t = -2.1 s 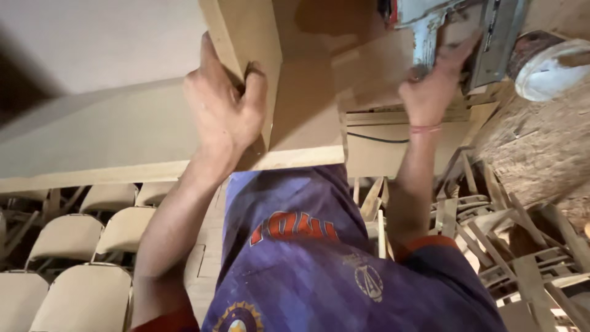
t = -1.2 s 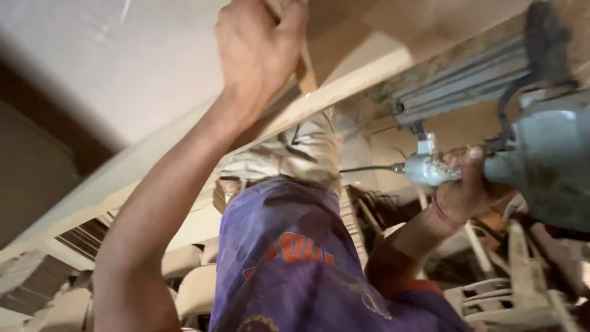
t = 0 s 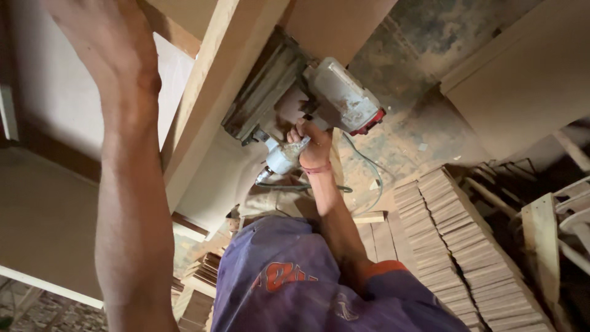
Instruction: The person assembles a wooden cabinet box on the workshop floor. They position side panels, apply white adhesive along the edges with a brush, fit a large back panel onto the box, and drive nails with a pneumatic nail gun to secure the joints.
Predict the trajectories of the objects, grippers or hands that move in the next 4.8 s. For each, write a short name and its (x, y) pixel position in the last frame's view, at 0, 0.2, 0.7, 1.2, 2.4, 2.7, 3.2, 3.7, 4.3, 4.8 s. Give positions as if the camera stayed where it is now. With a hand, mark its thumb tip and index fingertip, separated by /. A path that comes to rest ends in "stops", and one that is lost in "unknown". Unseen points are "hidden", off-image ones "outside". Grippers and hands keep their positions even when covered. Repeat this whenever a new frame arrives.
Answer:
pneumatic nail gun: (309, 97) (310, 96) (311, 95) (313, 97) outside outside outside outside (409, 124) (352, 140)
wooden divider panel: (180, 18) (184, 22) (182, 17) (184, 20) outside outside outside outside (227, 3) (249, 32)
left hand: outside outside outside outside (231, 37)/(168, 20) (244, 62)/(172, 18) (273, 101)/(210, 1) (247, 107)/outside (257, 72)/outside (274, 66)/(256, 33)
right hand: (306, 117)/(303, 124) (310, 115)/(303, 119) (309, 114)/(303, 119) (307, 115)/(305, 123) outside outside outside outside (379, 176)/(386, 140) (329, 180)/(329, 149)

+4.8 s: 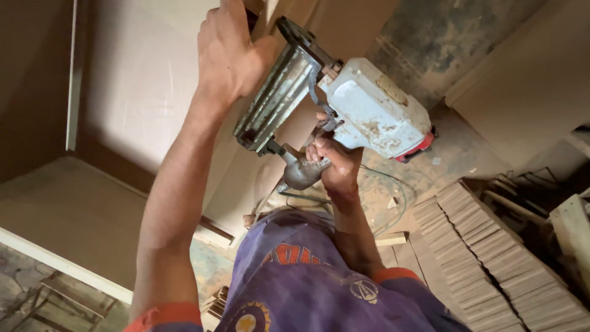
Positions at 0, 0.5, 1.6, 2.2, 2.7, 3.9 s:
left hand: (267, 36)/(252, 12) (263, 31)/outside (247, 36)/outside (252, 32)/(256, 22) (254, 29)/(261, 19) (266, 30)/(264, 28)
right hand: (322, 141)/(321, 116) (321, 141)/(321, 115) (320, 135)/(318, 111) (326, 133)/(325, 117) (322, 130)/(321, 118) (335, 120)/(334, 112)

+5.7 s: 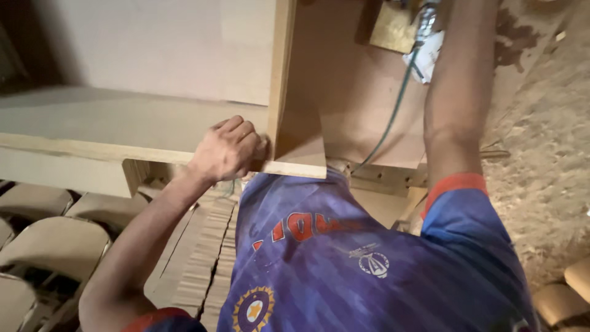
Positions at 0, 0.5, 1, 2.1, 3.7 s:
wooden divider panel: (280, 69) (280, 69) (280, 69) (280, 69) (295, 23)
left hand: (251, 151)/(251, 144) (257, 81)/(254, 82) outside outside outside

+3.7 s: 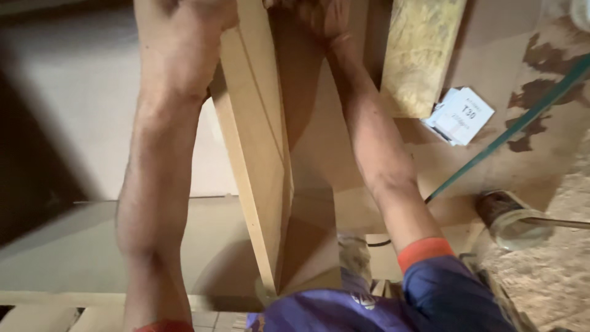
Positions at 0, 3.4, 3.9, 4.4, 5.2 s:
wooden divider panel: (256, 138) (239, 122) (243, 110) (250, 112) (252, 111)
left hand: outside/(217, 10) (237, 59)/(257, 56) (235, 51)/(258, 45) (233, 47)/(260, 38) (234, 41)/(265, 29)

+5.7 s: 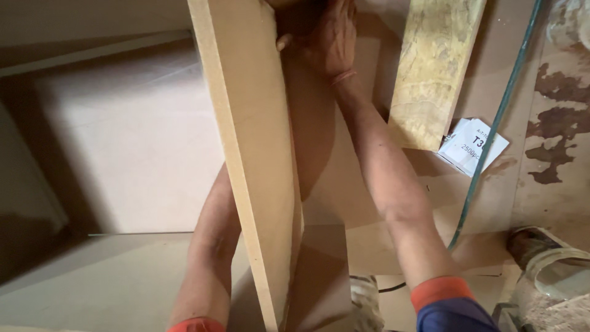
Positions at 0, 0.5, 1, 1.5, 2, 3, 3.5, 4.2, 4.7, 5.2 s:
wooden-handled glue brush: hidden outside outside outside outside outside outside outside (576, 293) (568, 289)
wooden divider panel: (256, 148) (261, 151) (267, 170) (267, 170) (267, 169) (265, 160) (239, 199) stops
left hand: (235, 78)/(269, 64) (222, 55)/(260, 36) (241, 54)/(208, 4) (236, 56)/(200, 1) (235, 52)/(207, 9) (233, 34)/outside outside/(232, 281) outside/(239, 318) outside outside
right hand: (270, 35)/outside (268, 33)/outside outside outside outside unknown

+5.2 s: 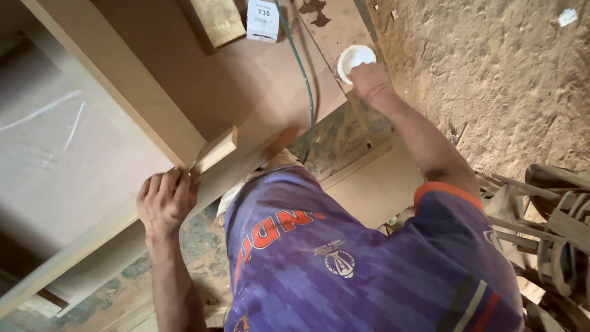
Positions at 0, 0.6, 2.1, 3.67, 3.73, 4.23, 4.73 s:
wooden-handled glue brush: (356, 66) (358, 88) (177, 220) hidden (243, 170) (252, 164) (249, 156)
left hand: (196, 173)/(186, 172) (193, 170)/(188, 174) (77, 291)/(70, 293) (96, 282)/(90, 266) (100, 277)/(87, 257) (127, 261)/(104, 236) (130, 259)/(107, 234)
right hand: (349, 73)/(354, 74) (358, 88)/(355, 93) (216, 224)/(190, 215) unknown

